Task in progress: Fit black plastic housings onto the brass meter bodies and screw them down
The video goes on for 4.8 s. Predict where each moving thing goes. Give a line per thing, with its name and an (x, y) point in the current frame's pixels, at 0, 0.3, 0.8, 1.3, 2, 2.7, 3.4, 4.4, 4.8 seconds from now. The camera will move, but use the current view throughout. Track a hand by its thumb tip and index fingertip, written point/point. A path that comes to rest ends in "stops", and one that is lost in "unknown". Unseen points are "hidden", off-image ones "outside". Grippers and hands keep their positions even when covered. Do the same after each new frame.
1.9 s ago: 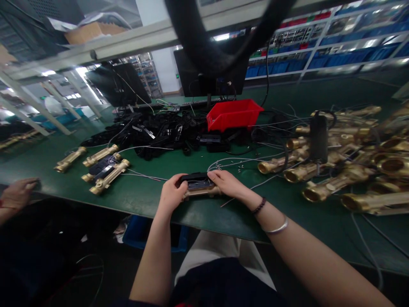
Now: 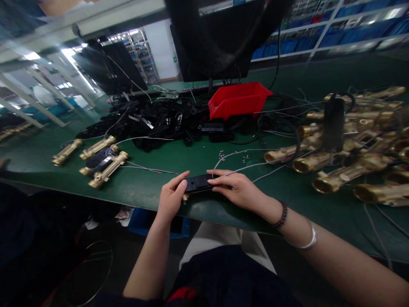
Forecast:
black plastic housing: (198, 183) (198, 184) (198, 183) (198, 184) (203, 185) (216, 192) (215, 193) (217, 192) (201, 193)
brass meter body with grey wires: (196, 193) (195, 193) (196, 192) (197, 192) (211, 188) (222, 197) (219, 202) (222, 200) (226, 199)
left hand: (185, 182)/(188, 173) (183, 182)/(188, 172) (183, 180)/(190, 173) (186, 179)/(191, 174) (198, 188)/(199, 177) (208, 195)/(214, 184) (214, 197)/(217, 185) (215, 198)/(214, 185) (207, 196)/(208, 192)
right hand: (214, 188)/(205, 184) (213, 189)/(205, 185) (213, 188)/(206, 185) (213, 189)/(206, 188) (241, 159)/(230, 157) (242, 161)/(241, 163) (224, 195)/(224, 197) (227, 177)/(223, 181) (204, 189)/(205, 191)

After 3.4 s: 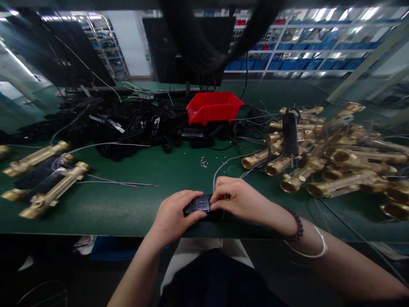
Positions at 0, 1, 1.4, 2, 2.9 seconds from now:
black plastic housing: (201, 205) (202, 204) (185, 207) (207, 204) (210, 204)
brass meter body with grey wires: (204, 214) (208, 212) (211, 210) (216, 208) (221, 208)
black electric screwdriver: (289, 134) (289, 134) (289, 134) (289, 125) (309, 134)
left hand: (199, 210)/(202, 196) (200, 210)/(199, 197) (191, 209)/(193, 204) (203, 207)/(202, 195) (210, 209)/(206, 196)
right hand: (210, 206)/(210, 209) (213, 188)/(210, 193) (190, 203)/(190, 204) (280, 137)/(289, 129) (239, 166)/(251, 134)

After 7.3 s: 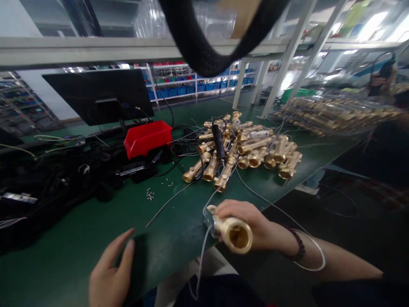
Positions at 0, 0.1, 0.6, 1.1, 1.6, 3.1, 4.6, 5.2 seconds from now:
brass meter body with silver plate and grey wires: (228, 230) (212, 219) (169, 241) (166, 245) stops
left hand: (128, 244)/(130, 232) (163, 246)/(167, 242) (165, 251)/(161, 228) (154, 255)/(168, 232) (125, 218)/(126, 205) (139, 202)/(140, 196) (133, 201)/(147, 196) (135, 201)/(149, 197)
right hand: (219, 240)/(217, 232) (209, 233)/(208, 217) (167, 251)/(167, 233) (156, 236)/(160, 226) (204, 143)/(204, 151) (169, 187)/(169, 188) (164, 198)/(165, 204) (163, 199)/(163, 206)

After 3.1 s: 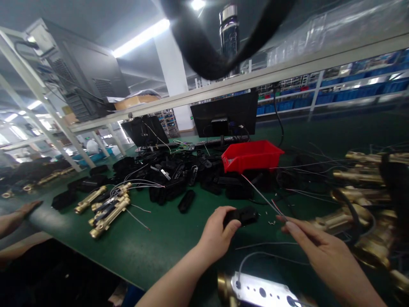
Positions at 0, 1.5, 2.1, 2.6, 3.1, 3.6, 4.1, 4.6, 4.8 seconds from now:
brass meter body with silver plate and grey wires: (265, 295) (265, 295) (265, 295) (265, 295) (265, 295) (265, 295) (265, 295) (265, 295) (277, 294)
black plastic housing: (242, 217) (247, 227) (247, 228) (254, 231) (257, 235) (263, 226) (256, 236) (267, 234) (284, 227)
left hand: (239, 219)/(238, 212) (242, 217)/(246, 216) (243, 219)/(248, 219) (254, 234)/(256, 225) (257, 243)/(260, 230) (259, 237)/(267, 226) (260, 248)/(259, 232) (250, 226)/(250, 210) (266, 259)/(272, 258)
right hand: (285, 225)/(278, 224) (277, 236)/(272, 242) (274, 236)/(268, 242) (273, 234)/(272, 247) (270, 236)/(279, 240) (284, 225)/(272, 216) (381, 207)/(358, 207) (288, 253)/(268, 232) (317, 252)/(284, 223)

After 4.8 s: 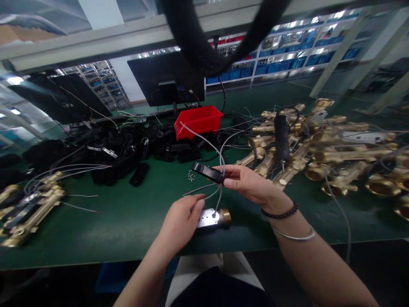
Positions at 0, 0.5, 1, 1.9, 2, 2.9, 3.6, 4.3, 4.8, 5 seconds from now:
brass meter body with silver plate and grey wires: (207, 218) (200, 222) (203, 221) (200, 220) (200, 220) (201, 229) (199, 230) (203, 229) (212, 222) (211, 222)
black plastic housing: (209, 173) (230, 179) (216, 193) (197, 204) (195, 204) (198, 217) (197, 220) (199, 221) (205, 219) (203, 219)
left hand: (200, 200)/(206, 198) (219, 210)/(224, 210) (190, 211)/(197, 208) (185, 215)/(188, 198) (185, 215)/(187, 200) (181, 220)/(189, 213) (189, 230)/(189, 212) (201, 226)/(196, 210) stops
right hand: (224, 183)/(211, 171) (239, 202)/(232, 185) (219, 214)/(220, 195) (210, 201)/(207, 203) (211, 197)/(208, 203) (212, 228)/(205, 215) (215, 226)/(206, 221) (222, 235)/(208, 224) (215, 170)/(212, 172) (211, 176)/(210, 178)

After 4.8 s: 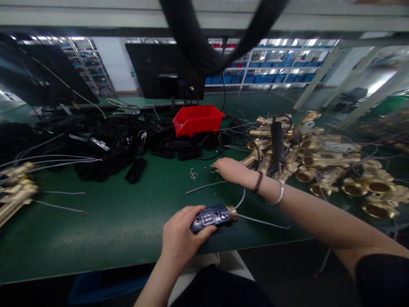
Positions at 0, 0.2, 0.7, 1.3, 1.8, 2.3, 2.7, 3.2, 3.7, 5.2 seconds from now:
brass meter body with silver plate and grey wires: (218, 220) (217, 220) (217, 220) (210, 223) (211, 224) (213, 223) (217, 219) (216, 219) (214, 218) (217, 223)
black plastic housing: (212, 217) (210, 218) (211, 217) (205, 218) (206, 219) (207, 218) (210, 217) (198, 222) (207, 215) (208, 218)
black electric screwdriver: (277, 143) (277, 143) (277, 143) (277, 143) (277, 143) (277, 143) (277, 143) (277, 143) (277, 143) (277, 156)
left hand: (207, 225)/(204, 209) (208, 225)/(204, 210) (208, 223)/(205, 209) (209, 224)/(204, 209) (210, 225)/(205, 209) (211, 225)/(205, 208) (209, 224)/(204, 208) (203, 222)/(201, 216) (202, 219)/(199, 208) (209, 223)/(203, 211)
right hand: (217, 169)/(214, 171) (213, 174)/(211, 177) (208, 182)/(208, 184) (221, 213)/(219, 216) (222, 215)/(223, 215) (219, 218)/(218, 217) (210, 174)/(206, 174) (202, 215)/(202, 221) (254, 142)/(250, 140) (224, 186)/(234, 170)

